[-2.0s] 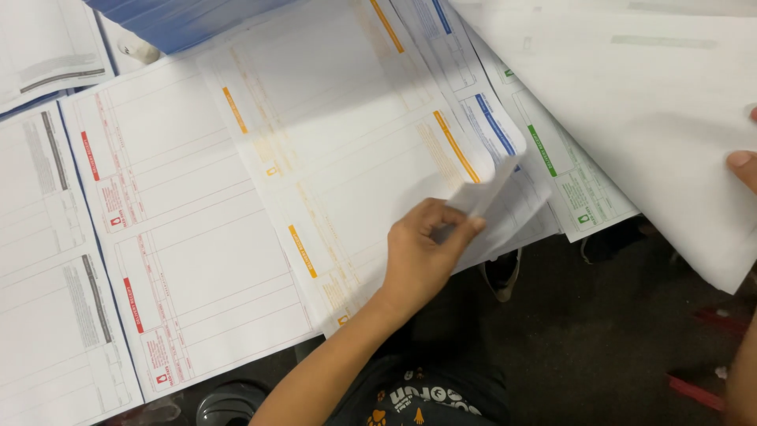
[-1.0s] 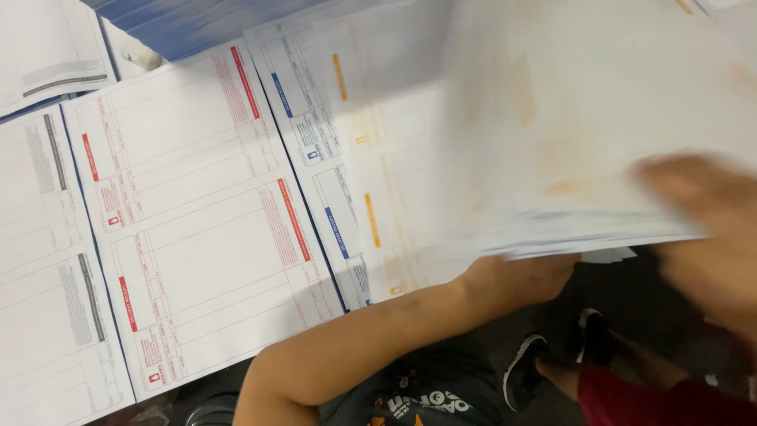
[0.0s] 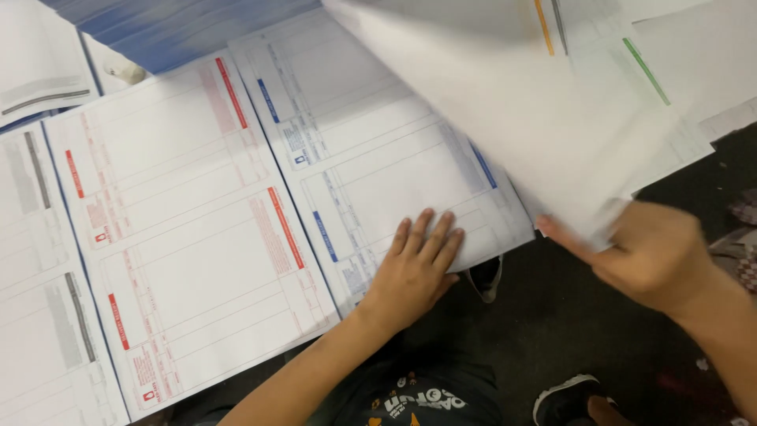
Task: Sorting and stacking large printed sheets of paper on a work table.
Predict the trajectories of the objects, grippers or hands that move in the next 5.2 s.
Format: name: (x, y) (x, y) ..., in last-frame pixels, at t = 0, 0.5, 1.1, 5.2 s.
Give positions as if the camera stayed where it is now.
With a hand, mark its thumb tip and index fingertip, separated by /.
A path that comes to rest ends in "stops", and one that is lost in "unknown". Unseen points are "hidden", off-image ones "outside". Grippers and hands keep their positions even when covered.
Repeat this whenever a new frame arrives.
thick bundle of collated printed sheets: (526, 95) (567, 110) (574, 87) hidden
left hand: (458, 284)/(462, 233) (456, 282)/(454, 228) (457, 284)/(455, 232) (307, 344)/(285, 328)
right hand: (580, 230)/(566, 208) (604, 206)/(619, 185) (640, 197)/(637, 187) unknown

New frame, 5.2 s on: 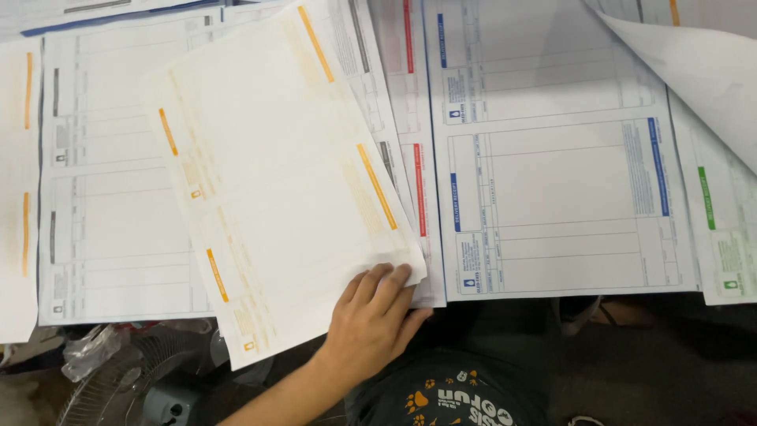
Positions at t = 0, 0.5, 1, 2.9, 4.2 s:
thin set of forms with orange-printed top sheet: (282, 183) (289, 182) (456, 162) (545, 166) hidden
left hand: (423, 310)/(405, 287) (377, 307)/(392, 284) (560, 303)/(578, 282) (614, 328)/(637, 312) (672, 394)/(688, 368)

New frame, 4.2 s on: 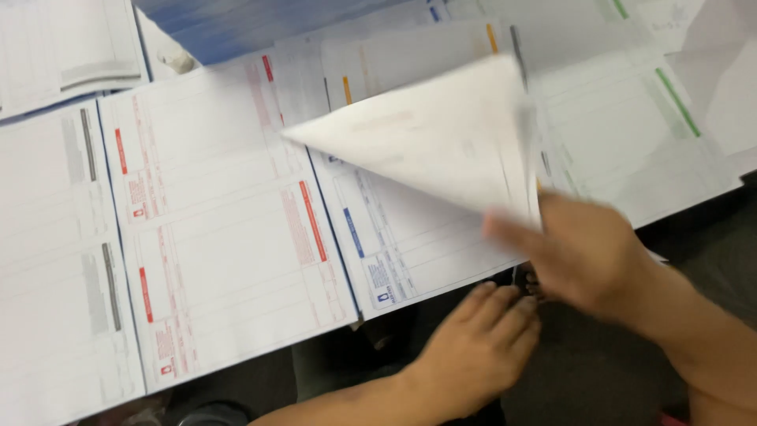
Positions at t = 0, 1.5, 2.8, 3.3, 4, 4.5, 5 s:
thick bundle of collated printed sheets: (438, 130) (596, 116) (570, 86) (472, 133) (351, 190) (357, 207) (277, 137)
left hand: (521, 344)/(528, 319) (557, 281)/(555, 234) (613, 198)/(620, 184) (547, 171)/(534, 146) (209, 205)/(206, 185) (270, 223)/(259, 176) (24, 270)/(50, 273)
right hand: (506, 252)/(485, 222) (706, 200)/(697, 186) (643, 189)/(652, 173) unknown

